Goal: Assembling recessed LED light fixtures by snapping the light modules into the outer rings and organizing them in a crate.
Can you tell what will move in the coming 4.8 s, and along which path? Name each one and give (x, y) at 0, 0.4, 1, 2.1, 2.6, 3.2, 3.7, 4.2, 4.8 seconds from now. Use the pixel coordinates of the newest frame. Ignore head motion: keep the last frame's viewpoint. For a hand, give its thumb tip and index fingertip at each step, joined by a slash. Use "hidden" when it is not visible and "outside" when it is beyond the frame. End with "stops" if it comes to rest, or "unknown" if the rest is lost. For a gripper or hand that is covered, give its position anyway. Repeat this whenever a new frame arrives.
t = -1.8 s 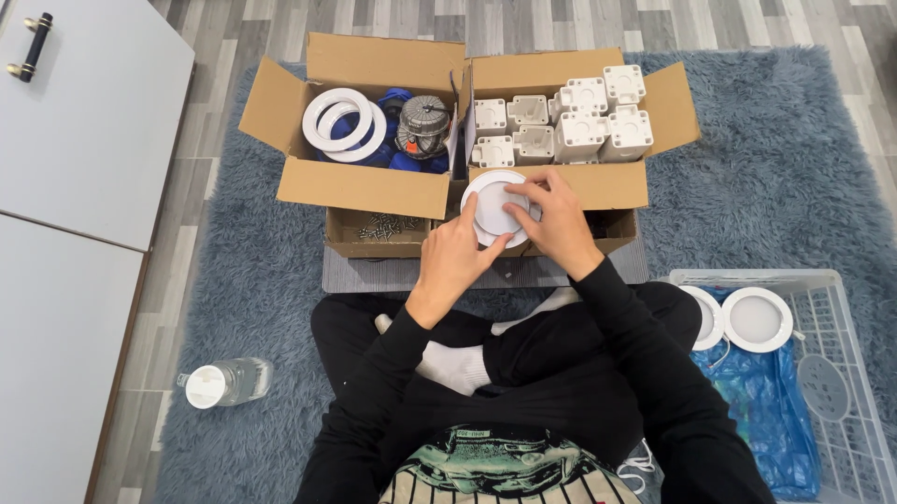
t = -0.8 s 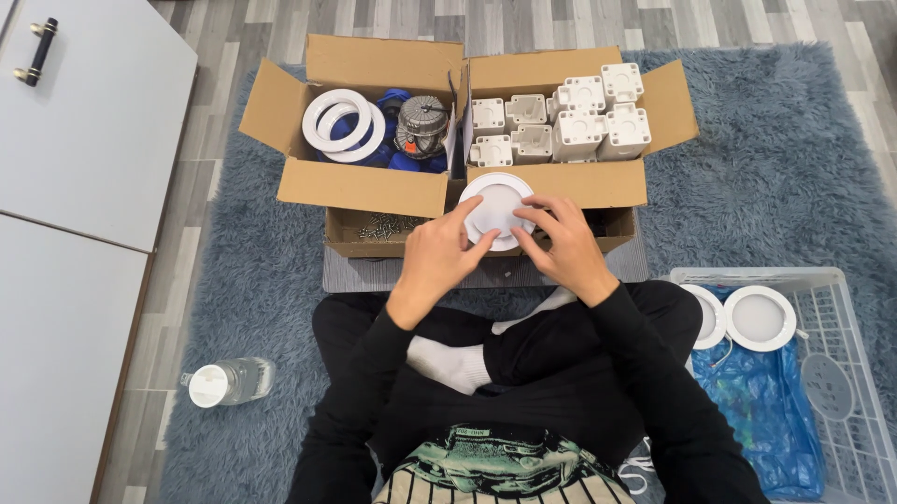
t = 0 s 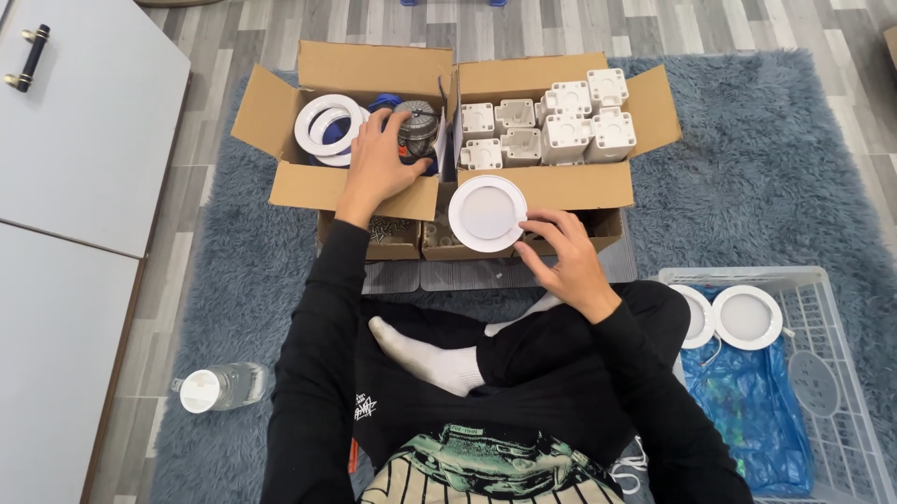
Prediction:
gray finned LED module: (415, 122) (418, 120) (409, 110) (509, 238) (498, 224) (492, 215) (490, 215) (492, 216) (495, 222)
left hand: (427, 165)/(408, 116) (425, 135)/(411, 110) (428, 121)/(398, 99) (491, 267)/(487, 212) (479, 231)/(478, 201) (478, 226)/(477, 196) (479, 224)/(479, 196) (492, 246)/(498, 193) (502, 250)/(504, 194)
right hand: (517, 243)/(520, 225) (518, 248)/(519, 230) (518, 250)/(520, 235) (531, 241)/(532, 211) (516, 224)/(517, 198) (504, 220)/(505, 196) stops

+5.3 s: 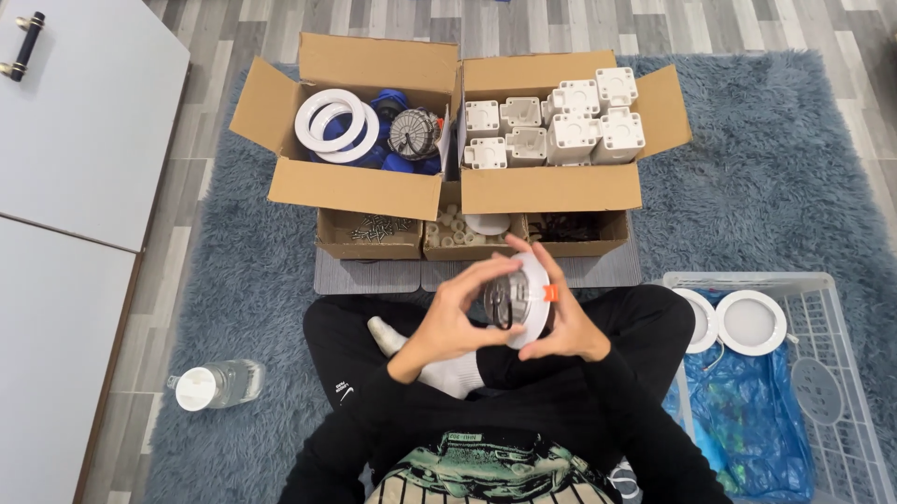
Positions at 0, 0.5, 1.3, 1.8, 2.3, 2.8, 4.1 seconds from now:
white outer trim ring: (530, 300) (521, 328) (502, 339) (505, 350) (507, 344) (509, 336) (747, 312)
gray finned LED module: (506, 300) (505, 331) (490, 343) (492, 349) (496, 350) (497, 341) (729, 310)
left hand: (526, 335)/(520, 270) (525, 369)/(521, 300) (505, 367)/(496, 312) (504, 365)/(497, 319) (509, 377)/(499, 325) (514, 369)/(498, 311) (452, 342)/(450, 319)
right hand: (515, 366)/(534, 241) (515, 397)/(527, 265) (501, 393)/(505, 295) (506, 396)/(501, 310) (508, 374)/(500, 299) (510, 366)/(503, 291) (755, 318)/(751, 291)

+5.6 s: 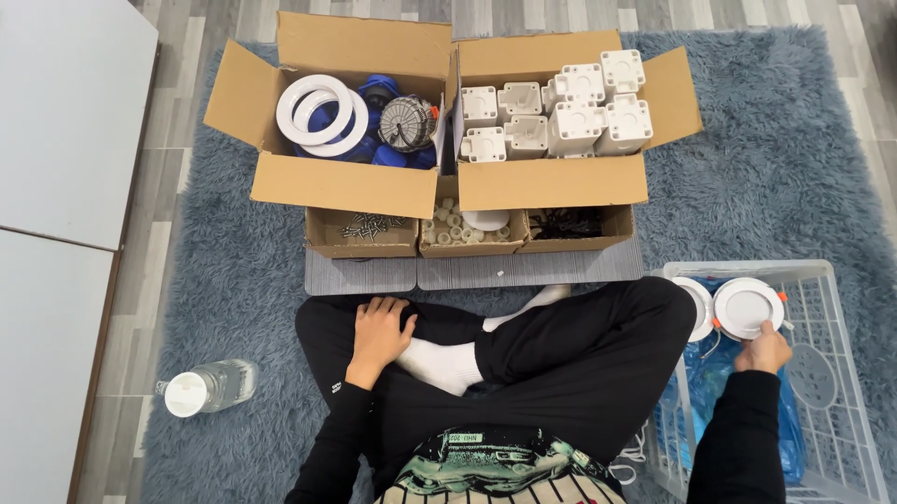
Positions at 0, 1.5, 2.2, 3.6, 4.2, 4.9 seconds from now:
white outer trim ring: (314, 109) (322, 94) (400, 204) (462, 195) (470, 193) (483, 193)
white diffuser disc: (485, 218) (485, 218) (480, 209) (482, 238) (482, 250) (491, 183)
left hand: (411, 316)/(403, 303) (350, 133)/(336, 106) (387, 222)/(376, 185) (451, 221)/(429, 185) (477, 236)/(436, 190) (473, 227)/(458, 200)
right hand: (769, 318)/(767, 315) (502, 270)/(491, 251) (431, 255)/(457, 240) (502, 242)/(487, 254) (513, 253)/(490, 261) (509, 175)/(517, 152)

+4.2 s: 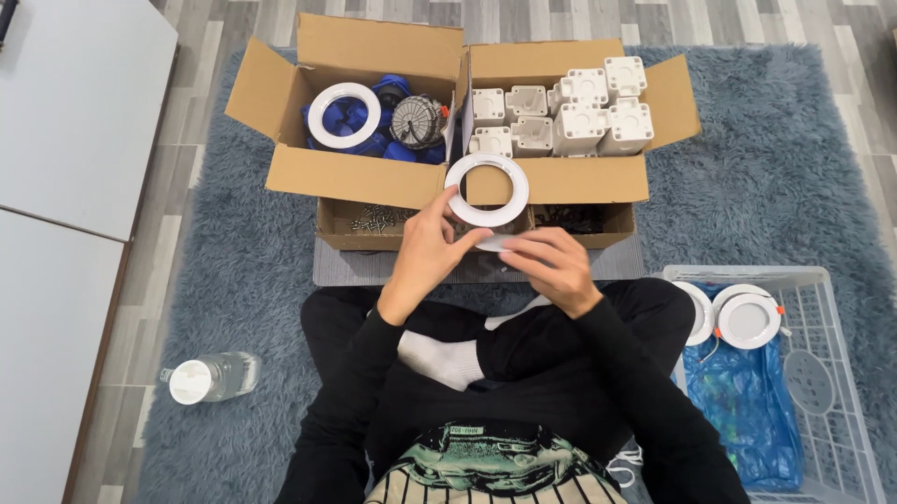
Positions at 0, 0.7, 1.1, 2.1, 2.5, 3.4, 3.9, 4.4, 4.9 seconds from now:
white diffuser disc: (496, 242) (504, 184) (496, 192) (493, 193) (495, 186) stops
gray finned LED module: (418, 122) (418, 122) (418, 122) (418, 122) (418, 122) (367, 102) (458, 232) (488, 232) (491, 224)
left hand: (489, 233)/(451, 189) (485, 226)/(472, 200) (494, 224)/(470, 192) (493, 223)/(475, 190) (446, 190)/(433, 176) (396, 123)/(354, 65) (478, 249)/(427, 171) (481, 237)/(476, 208) (491, 242)/(480, 189)
right hand: (524, 249)/(502, 256) (521, 179)/(529, 158) (514, 184)/(515, 162) (505, 207)/(506, 193) (517, 215)/(520, 200) (522, 228)/(525, 209) (470, 281)/(491, 233) (502, 243)/(516, 211) (510, 232)/(514, 196)

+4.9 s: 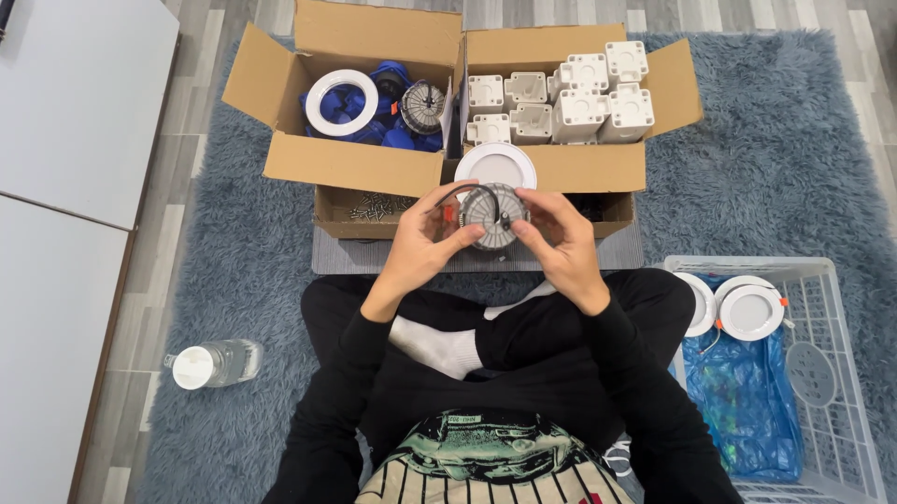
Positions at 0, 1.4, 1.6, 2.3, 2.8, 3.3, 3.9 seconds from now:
white outer trim ring: (495, 174) (495, 174) (495, 174) (495, 174) (507, 183) (545, 276) (532, 324)
gray finned LED module: (492, 216) (494, 184) (494, 182) (494, 185) (498, 186) (516, 273) (513, 323)
left hand: (492, 233)/(481, 180) (488, 193)/(486, 161) (489, 190)/(486, 159) (497, 201)/(486, 154) (502, 216)/(510, 155) (527, 318)/(526, 235) (523, 360)/(521, 285)
right hand: (511, 223)/(515, 187) (512, 188)/(506, 165) (512, 187)/(507, 164) (509, 191)/(506, 168) (511, 187)/(511, 160) (519, 341)/(547, 218) (525, 383)/(525, 256)

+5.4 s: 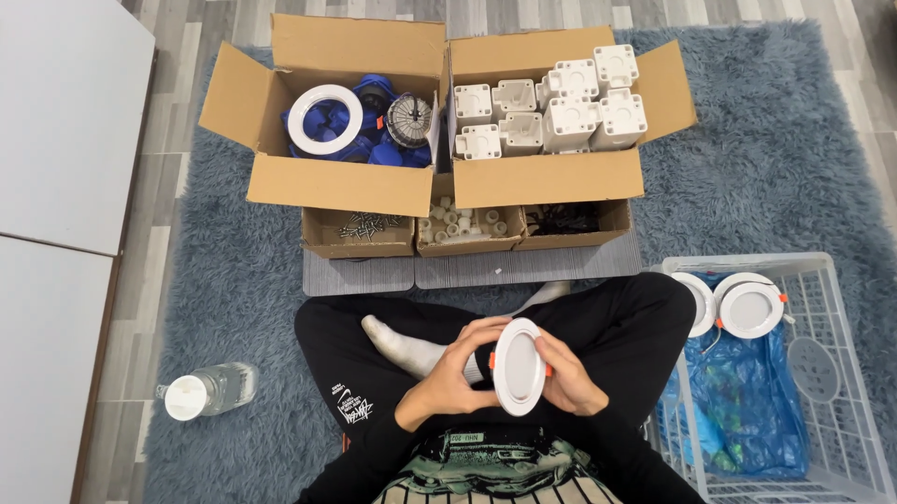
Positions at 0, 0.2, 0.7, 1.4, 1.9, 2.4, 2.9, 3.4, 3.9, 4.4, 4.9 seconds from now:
white outer trim ring: (519, 367) (542, 353) (746, 298) (822, 326) (699, 307) stops
white diffuser disc: (521, 367) (544, 353) (747, 298) (823, 325) (699, 307) (693, 312) stops
gray finned LED module: (491, 363) (557, 343) (719, 295) hidden hidden hidden hidden hidden hidden hidden hidden
white outer trim ring: (325, 119) (325, 119) (325, 119) (325, 119) (325, 119) (325, 119) (325, 119) (325, 119) (323, 124) (334, 114) (362, 271)
left hand: (508, 400)/(510, 334) (514, 396)/(513, 322) (437, 337)/(436, 314) (429, 330)/(419, 315) (429, 329)/(422, 316) (425, 334)/(418, 320) (439, 338)/(442, 314) (371, 151)/(352, 128) (358, 147)/(342, 123) (331, 130)/(314, 119) (333, 284)/(340, 261)
right hand: (539, 342)/(514, 326) (564, 335)/(542, 320) (777, 305)/(754, 283) (859, 351)/(825, 343) (721, 313)/(722, 315) (709, 328)/(706, 332) (707, 314)/(728, 305) (629, 298)/(648, 287) (633, 297)/(644, 292) (626, 289)/(630, 283) (442, 263)/(451, 231)

